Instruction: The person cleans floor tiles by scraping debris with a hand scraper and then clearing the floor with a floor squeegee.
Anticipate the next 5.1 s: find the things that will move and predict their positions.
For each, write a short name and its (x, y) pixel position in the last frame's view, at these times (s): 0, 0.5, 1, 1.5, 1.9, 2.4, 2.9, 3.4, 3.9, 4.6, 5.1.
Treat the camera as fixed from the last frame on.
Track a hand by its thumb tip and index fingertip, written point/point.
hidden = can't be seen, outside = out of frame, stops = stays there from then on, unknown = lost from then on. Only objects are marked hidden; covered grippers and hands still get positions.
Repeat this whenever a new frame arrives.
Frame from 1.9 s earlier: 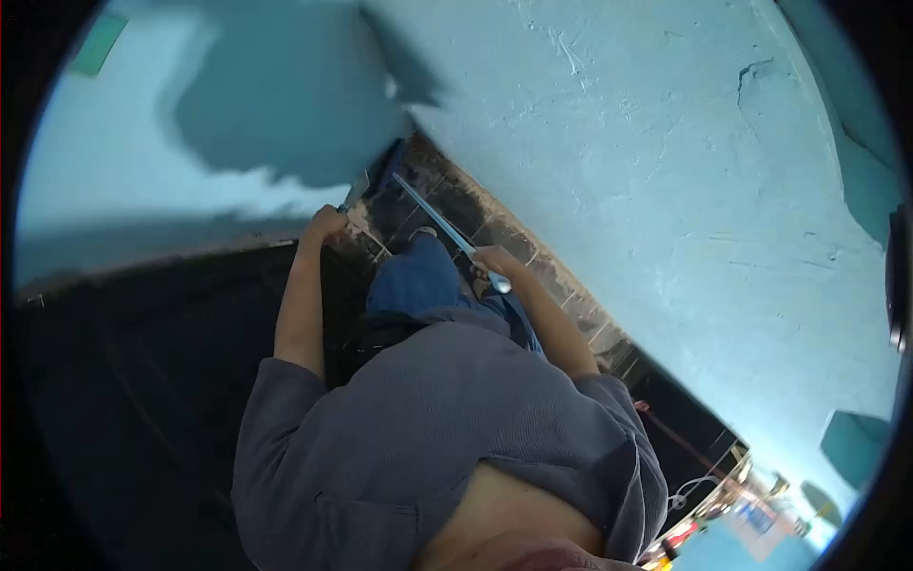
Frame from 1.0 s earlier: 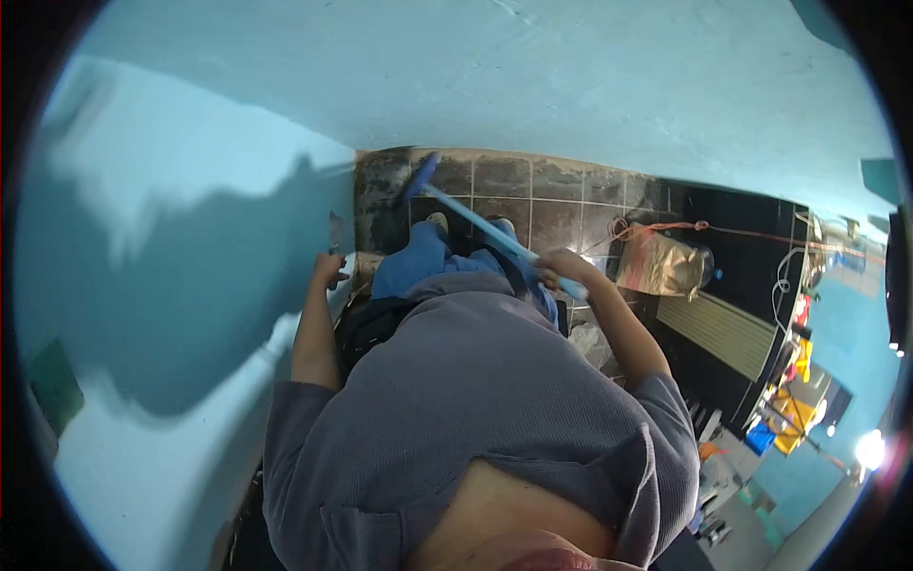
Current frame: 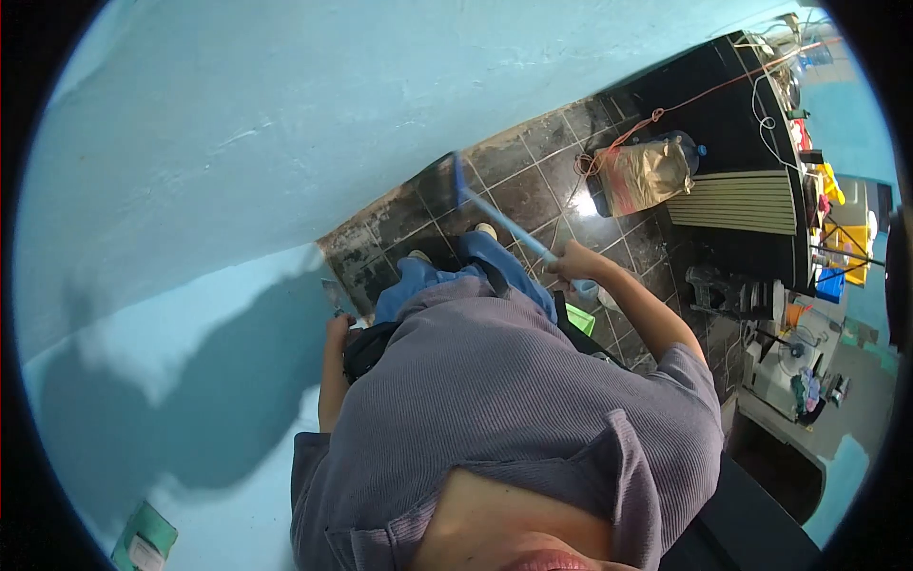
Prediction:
blue long-handled floor squeegee broom: (509, 226) (520, 225) (628, 148) (594, 184) (608, 191) (572, 185) (542, 213) (607, 246) (573, 236) (550, 194) (596, 248)
metal hand scraper: (337, 303) (356, 289) (379, 266) (387, 274) (398, 240) (369, 271) (368, 283) (357, 298) (345, 301) (348, 302) (360, 319)
left hand: (351, 317)/(351, 316) (369, 309)/(366, 311) (392, 291)/(390, 292) (397, 292)/(396, 300) (409, 262)/(405, 266) (380, 295)/(377, 298) (381, 294)/(380, 298) (370, 311)/(372, 315) (355, 310)/(361, 314) (362, 333)/(360, 324) (367, 330)/(366, 333)
right hand: (549, 264)/(557, 266) (569, 263)/(570, 261) (646, 176)/(636, 179) (599, 223)/(593, 230) (626, 235)/(618, 241) (586, 212)/(579, 216) (570, 245)/(570, 252) (611, 265)/(611, 271) (602, 262)/(600, 274) (575, 225)/(575, 236) (600, 265)/(602, 271)

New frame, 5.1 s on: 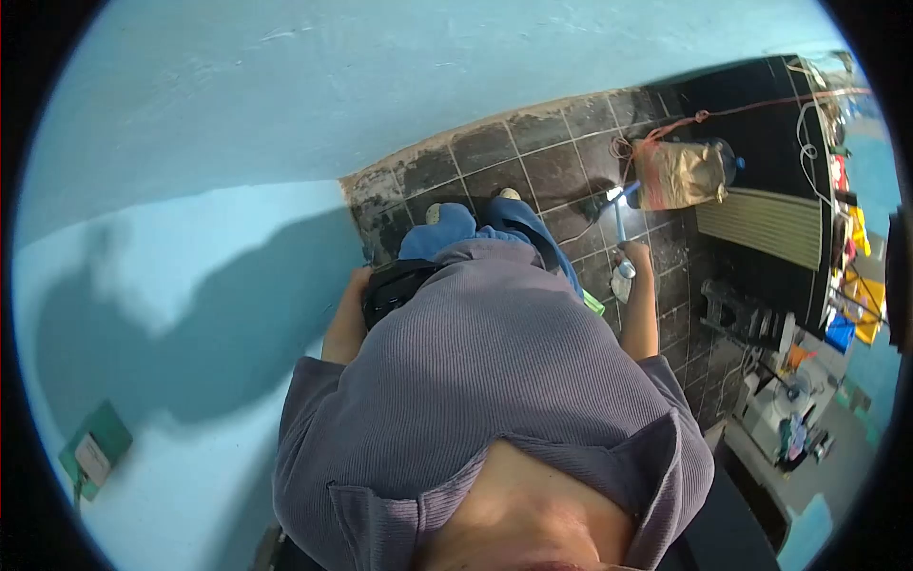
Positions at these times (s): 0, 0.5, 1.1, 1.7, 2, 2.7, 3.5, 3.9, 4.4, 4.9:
blue long-handled floor squeegee broom: (621, 226) (546, 199) (616, 219) (392, 219) (476, 186) (445, 173) (397, 219) (423, 227) (416, 254) (442, 241)
metal hand scraper: (368, 258) (357, 232) (355, 254) (363, 279) (362, 298) (340, 298) (461, 337) (437, 328) (423, 246) (407, 258)
left hand: (373, 271)/(371, 274) (367, 248)/(370, 252) (363, 272)/(360, 274) (376, 290)/(378, 294) (375, 309)/(377, 314) (355, 300)/(362, 302) (471, 329)/(479, 317) (443, 321)/(450, 303) (406, 250)/(407, 230) (411, 249)/(414, 234)
right hand: (622, 244)/(623, 251) (575, 232)/(574, 238) (618, 244)/(624, 247) (449, 228)/(445, 223) (530, 203)/(539, 206) (522, 165)/(514, 161) (423, 186)/(419, 184) (456, 189)/(457, 184) (418, 243)/(418, 237) (415, 255)/(407, 248)

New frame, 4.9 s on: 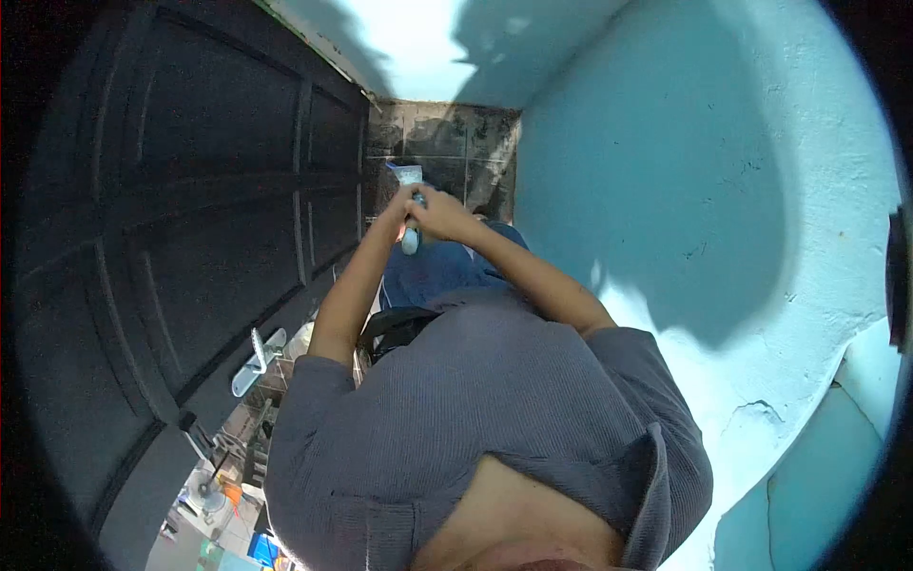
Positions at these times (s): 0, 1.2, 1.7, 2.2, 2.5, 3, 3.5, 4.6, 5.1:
blue long-handled floor squeegee broom: (412, 226) (369, 146) (396, 135) (401, 131) (400, 131) (393, 135) (389, 136) (385, 137) (376, 141)
metal hand scraper: (411, 183) (485, 160) (488, 146) (489, 137) (487, 135) (474, 132) (474, 148) (449, 127) (442, 130)
left hand: (418, 185)/(431, 193) (340, 147)/(348, 149) (366, 132)/(372, 139) (373, 125)/(379, 133) (371, 126)/(378, 133) (362, 131)/(372, 139) (356, 134)/(366, 141) (355, 134)/(362, 143) (345, 142)/(355, 148)
right hand: (411, 203)/(421, 192) (481, 171)/(485, 164) (484, 159)/(489, 152) (487, 146)/(495, 137) (483, 153)/(489, 146) (473, 145)/(477, 136) (470, 160)/(475, 152) (448, 137)/(452, 131) (440, 140)/(444, 134)

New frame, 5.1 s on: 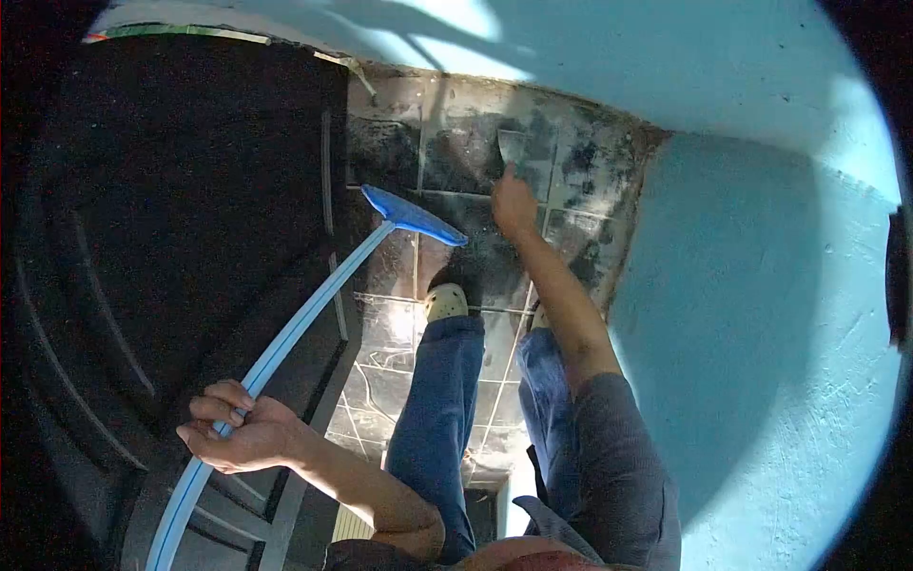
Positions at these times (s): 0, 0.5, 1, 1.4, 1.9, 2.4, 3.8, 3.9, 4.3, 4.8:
blue long-handled floor squeegee broom: (297, 325) (290, 327) (282, 331) (266, 356) (267, 526) outside (668, 489) (643, 489) outside outside
metal hand scraper: (509, 154) (497, 131) (443, 164) (448, 179) (552, 394) (521, 537) outside outside outside hidden
left hand: (177, 434)/(220, 434) (180, 432)/(220, 433) (178, 432)/(217, 432) (184, 431)/(218, 432) (304, 488)/(302, 469) outside outside outside outside unknown
right hand: (504, 181)/(513, 163) (490, 162)/(500, 140) (444, 180)/(447, 166) (446, 199)/(458, 190) (560, 393)/(546, 397) (527, 560)/(534, 530) (655, 521)/(655, 515) (638, 518)/(636, 513) outside outside

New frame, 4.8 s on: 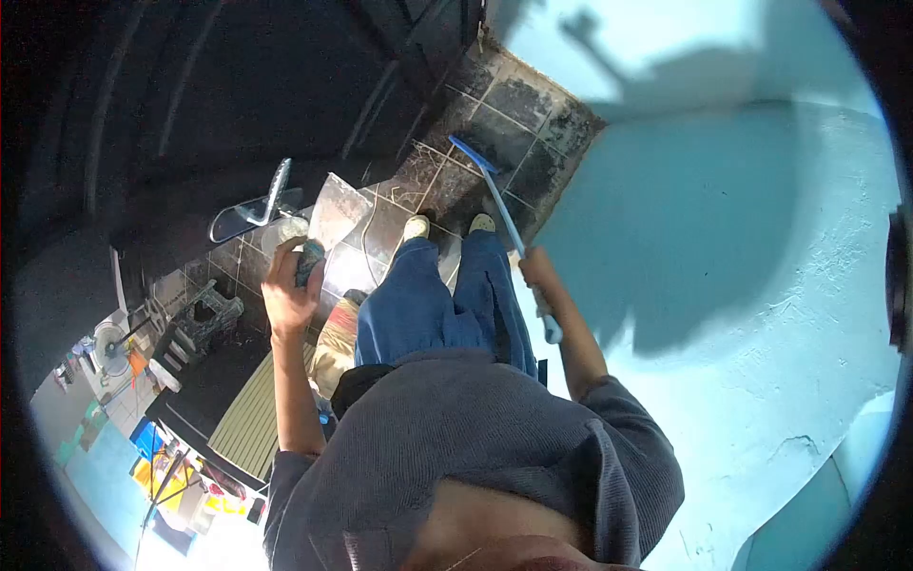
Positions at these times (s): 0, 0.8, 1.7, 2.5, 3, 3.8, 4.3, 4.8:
blue long-handled floor squeegee broom: (511, 226) (471, 243) (456, 253) (477, 289) (437, 295) (372, 339) (373, 332) (411, 315)
metal hand scraper: (328, 228) (325, 179) (342, 180) (340, 192) (336, 215) (330, 236) (340, 237) (349, 253)
black paneled door: (235, 100) (192, 150) (232, 105) (200, 122) (179, 145) (139, 162) (125, 150) (150, 151)
left hand: (317, 263)/(305, 250) (305, 212)/(292, 203) (321, 213)/(300, 199) (324, 226)/(303, 205) (323, 250)/(302, 221) (307, 268)/(303, 235) (311, 266)/(301, 227) (320, 271)/(306, 243)
right hand: (522, 255)/(525, 252) (478, 285)/(471, 288) (449, 301)/(449, 297) (461, 322)/(457, 323) (424, 337)/(423, 327) (336, 364)/(350, 354) (344, 353)/(349, 349) (379, 339)/(391, 325)

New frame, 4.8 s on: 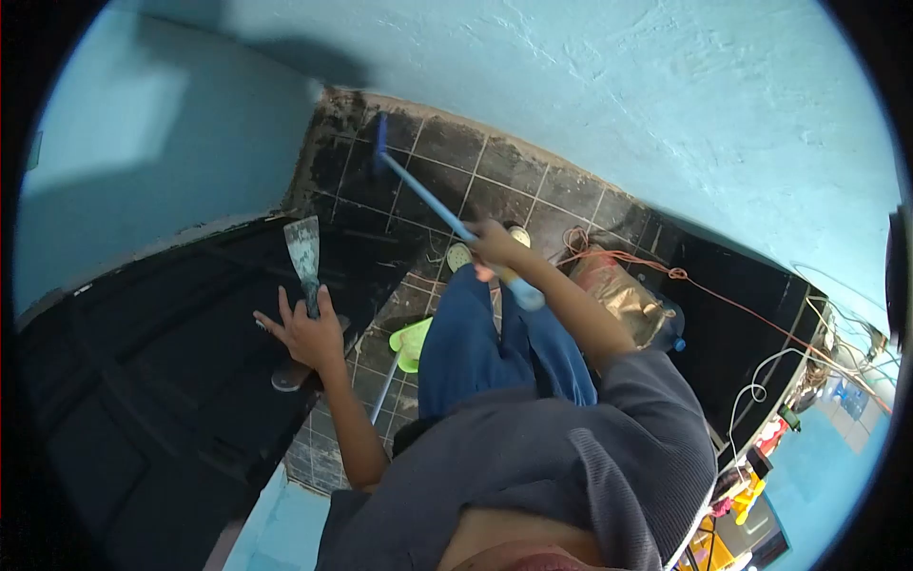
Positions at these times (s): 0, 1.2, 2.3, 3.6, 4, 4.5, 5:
blue long-handled floor squeegee broom: (438, 208) (442, 253) (518, 214) (689, 280) (657, 284) (675, 283) (615, 275)
black paneled door: (171, 378) (190, 368) (202, 351) (221, 338) (221, 334) (177, 398) (164, 413)
right hand: (472, 243)/(460, 231) (472, 280)/(471, 278) (521, 249)/(525, 249) (672, 293)/(673, 294) (651, 328)/(649, 327) (658, 296)/(658, 298) (609, 302)/(611, 300)

